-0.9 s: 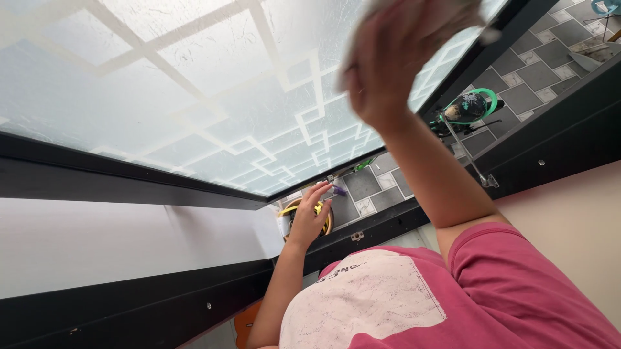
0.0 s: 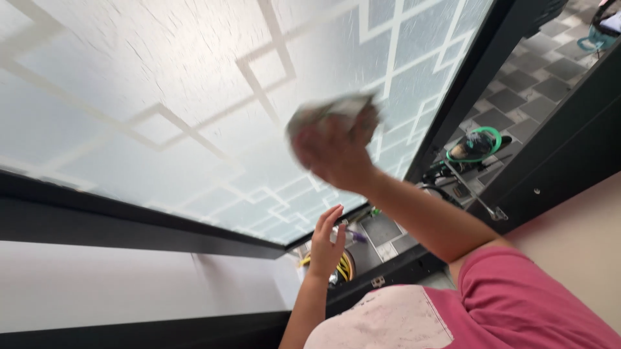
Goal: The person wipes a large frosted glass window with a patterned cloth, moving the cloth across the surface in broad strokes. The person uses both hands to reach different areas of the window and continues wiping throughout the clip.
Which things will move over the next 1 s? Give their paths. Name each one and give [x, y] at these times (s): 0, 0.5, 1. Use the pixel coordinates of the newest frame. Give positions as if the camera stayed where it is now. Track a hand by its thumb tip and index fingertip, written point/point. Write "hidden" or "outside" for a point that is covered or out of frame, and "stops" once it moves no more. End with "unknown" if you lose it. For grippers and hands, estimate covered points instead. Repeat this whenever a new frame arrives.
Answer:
patterned cleaning cloth: [335, 121] [328, 153] [325, 169]
left hand: [342, 225]/[343, 208] [379, 206]/[352, 179] [338, 176]/[341, 164]
right hand: [313, 163]/[299, 136] [331, 181]/[317, 169] [358, 186]/[345, 166]

